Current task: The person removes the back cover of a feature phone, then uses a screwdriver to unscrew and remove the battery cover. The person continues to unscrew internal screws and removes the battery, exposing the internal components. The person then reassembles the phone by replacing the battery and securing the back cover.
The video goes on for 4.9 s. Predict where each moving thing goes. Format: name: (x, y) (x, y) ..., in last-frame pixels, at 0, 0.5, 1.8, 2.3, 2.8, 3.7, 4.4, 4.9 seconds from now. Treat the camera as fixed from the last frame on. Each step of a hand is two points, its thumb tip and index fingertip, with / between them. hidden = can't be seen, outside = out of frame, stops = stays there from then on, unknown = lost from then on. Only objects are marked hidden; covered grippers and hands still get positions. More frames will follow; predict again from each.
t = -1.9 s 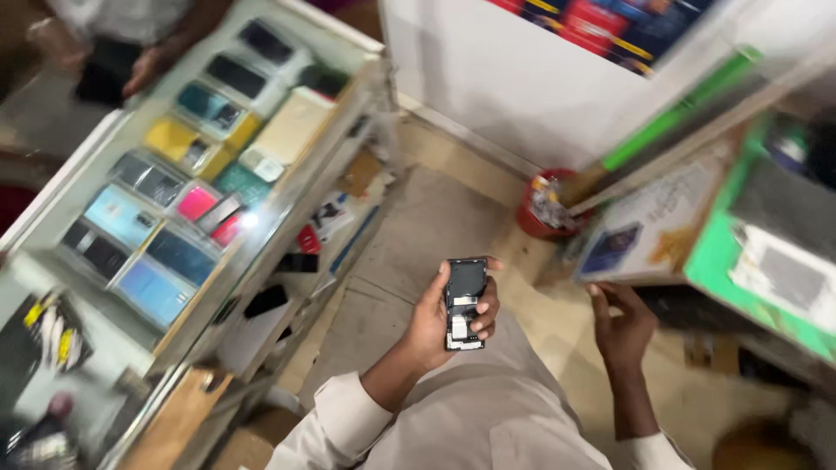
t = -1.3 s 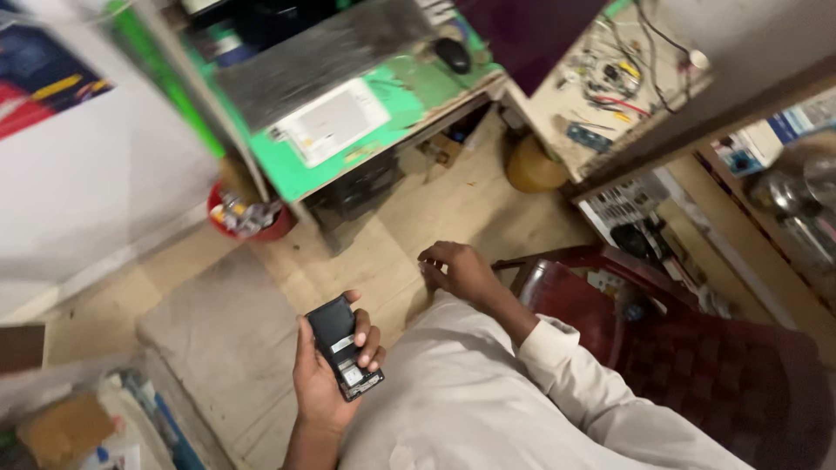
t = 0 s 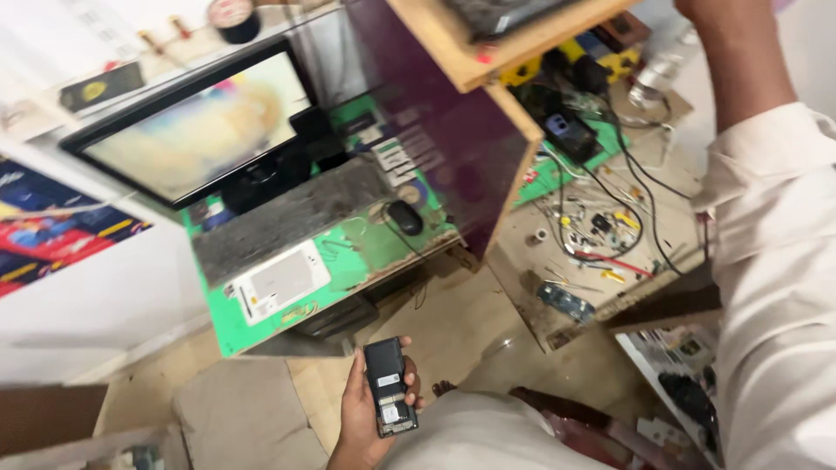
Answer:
black feature phone with open back: (389, 386) (346, 418) outside outside outside outside outside outside
left hand: (357, 351)/(408, 342) (309, 394)/(349, 373) outside outside outside outside outside outside

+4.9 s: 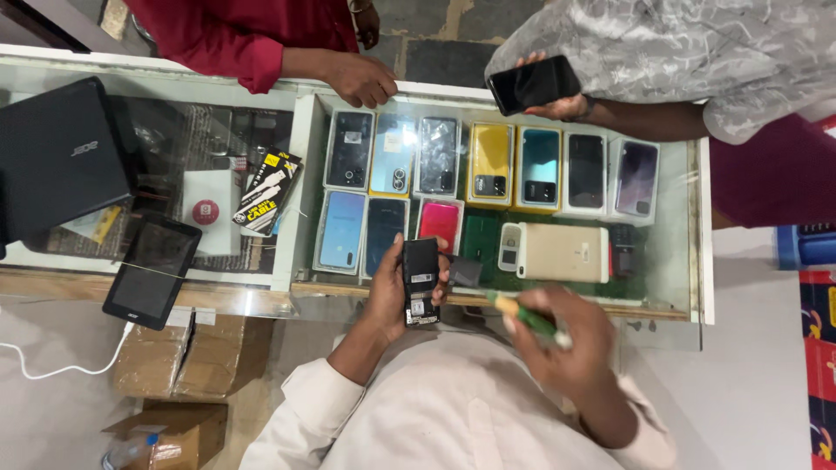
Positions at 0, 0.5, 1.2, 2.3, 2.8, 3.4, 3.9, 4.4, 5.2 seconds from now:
black feature phone with open back: (421, 281) (431, 289) (427, 280) (434, 291) (439, 285) (447, 297) (448, 301) (449, 297) (451, 294)
green and yellow screwdriver: (517, 311) (536, 275) (557, 235) (510, 279) (505, 280) (498, 292) (491, 296) (492, 295) (501, 289)
left hand: (397, 232)/(443, 245) (409, 241)/(452, 253) (400, 236)/(445, 243) (404, 241)/(460, 254) (421, 250)/(462, 255) (443, 274)/(461, 287) (444, 277)/(459, 294) (448, 274)/(459, 289) (450, 269)/(463, 284)
right hand: (513, 323)/(532, 302) (577, 461)/outside (550, 241)/(553, 228) (511, 283)/(515, 269) (504, 282)/(508, 271) (490, 291)/(501, 290) (489, 295)/(496, 298) (492, 289)/(494, 294) (497, 286)/(500, 273)

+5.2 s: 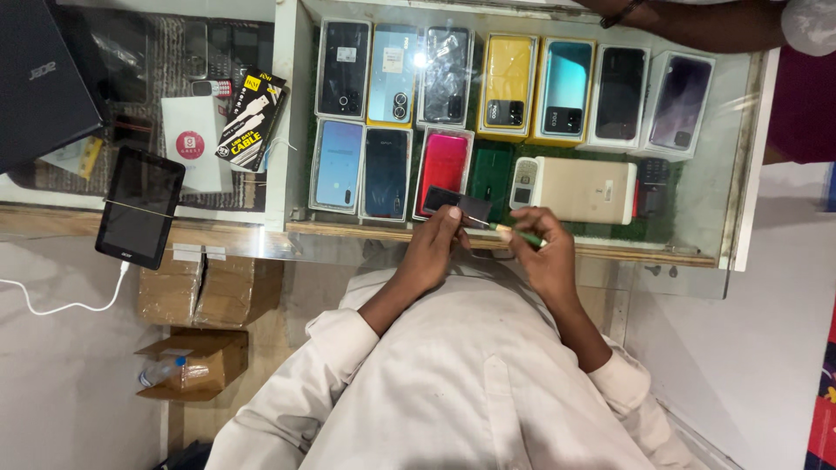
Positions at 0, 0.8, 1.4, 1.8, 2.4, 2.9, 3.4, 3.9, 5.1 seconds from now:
black feature phone with open back: (456, 236) (458, 232) (456, 229) (453, 218) (444, 221) (439, 239) (440, 232) (444, 222) (445, 220)
green and yellow screwdriver: (509, 231) (508, 231) (509, 230) (515, 227) (526, 220) (502, 225) (491, 221) stops
left hand: (454, 210)/(469, 225) (458, 206)/(469, 222) (458, 205)/(469, 220) (476, 215)/(463, 211) (446, 195)/(456, 198) (425, 187)/(464, 204) (441, 200)/(465, 206) (456, 214)/(458, 212) (457, 215)/(458, 215)
right hand: (505, 228)/(510, 214) (506, 229)/(502, 225) (506, 225)/(501, 225) (506, 229)/(511, 221) (525, 221)/(527, 216) (499, 227)/(503, 219) (488, 223)/(494, 213) (485, 225)/(496, 229) (488, 223)/(499, 228)

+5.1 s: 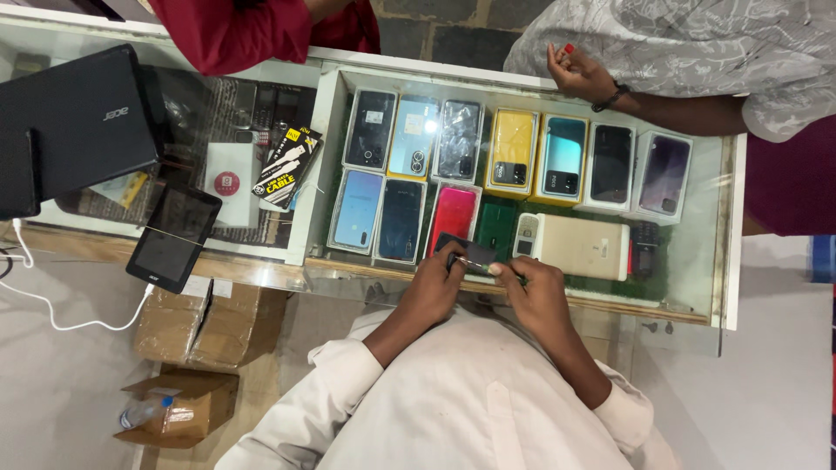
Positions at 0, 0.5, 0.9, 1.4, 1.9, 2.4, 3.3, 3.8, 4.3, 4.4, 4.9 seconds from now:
black feature phone with open back: (453, 264) (453, 265) (457, 265) (465, 272) (469, 273) (467, 273) (469, 255) (420, 265) (439, 284) (433, 267) (419, 239)
green and yellow screwdriver: (495, 270) (498, 272) (505, 272) (512, 274) (514, 279) (514, 278) (565, 281) (552, 275) (534, 262) (534, 268) (499, 262)
left hand: (464, 260)/(465, 261) (463, 260)/(465, 260) (468, 260)/(469, 261) (469, 252)/(475, 262) (478, 253)/(481, 264) (478, 253)/(480, 264) (482, 264)/(483, 253) (420, 224)/(432, 221) (413, 243)/(463, 271) (402, 232)/(455, 252) (377, 211)/(442, 219)
right hand: (493, 268)/(503, 275) (493, 272)/(500, 273) (499, 273)/(504, 258) (508, 273)/(508, 261) (511, 275)/(508, 272) (509, 273)/(507, 277) (560, 276)/(565, 272) (546, 273)/(544, 269) (531, 267)/(538, 259) (525, 269)/(532, 260) (494, 262)/(499, 249)

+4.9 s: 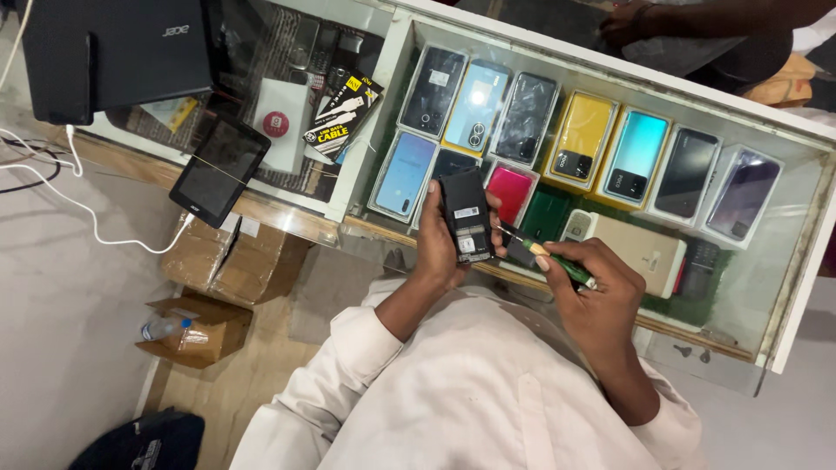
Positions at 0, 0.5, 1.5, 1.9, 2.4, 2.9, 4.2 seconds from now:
black feature phone with open back: (466, 217) (473, 211) (485, 222) (482, 225) (477, 235) (489, 241) (496, 239)
green and yellow screwdriver: (549, 257) (553, 249) (542, 257) (545, 261) (556, 278) (554, 283) (535, 275)
left hand: (428, 179)/(494, 200) (441, 175)/(504, 196) (473, 203)/(506, 215) (467, 205)/(504, 218) (449, 198)/(508, 219) (476, 219)/(513, 231) (497, 224)/(509, 245)
right hand: (543, 257)/(552, 244) (549, 248)/(558, 237) (541, 257)/(546, 248) (540, 266)/(549, 254) (549, 276)/(561, 265) (544, 281)/(556, 272) (529, 274)/(540, 272)

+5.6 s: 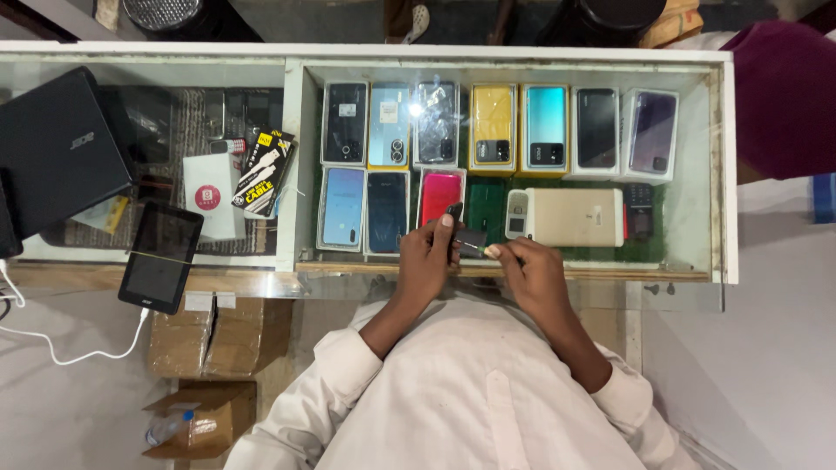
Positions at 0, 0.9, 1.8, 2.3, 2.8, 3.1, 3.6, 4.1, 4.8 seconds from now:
black feature phone with open back: (452, 228) (461, 227) (470, 225) (459, 227) (466, 226) (441, 227) (453, 218) (444, 236) (439, 241)
green and yellow screwdriver: (492, 251) (503, 251) (513, 247) (522, 250) (549, 245) (547, 234) (521, 245) (521, 254) (509, 263)
left hand: (450, 217)/(463, 233) (462, 217)/(468, 231) (471, 208)/(482, 222) (461, 197)/(479, 218) (464, 194)/(483, 219) (440, 198)/(463, 210) (452, 235)/(447, 214) (412, 210)/(469, 208) (403, 215)/(465, 215)
right hand: (492, 252)/(496, 249) (500, 248)/(501, 234) (505, 251)/(512, 239) (515, 252)/(521, 245) (543, 244)/(550, 240) (547, 237)/(550, 229) (517, 249)/(522, 237) (516, 259)/(523, 245) (510, 266)/(516, 253)

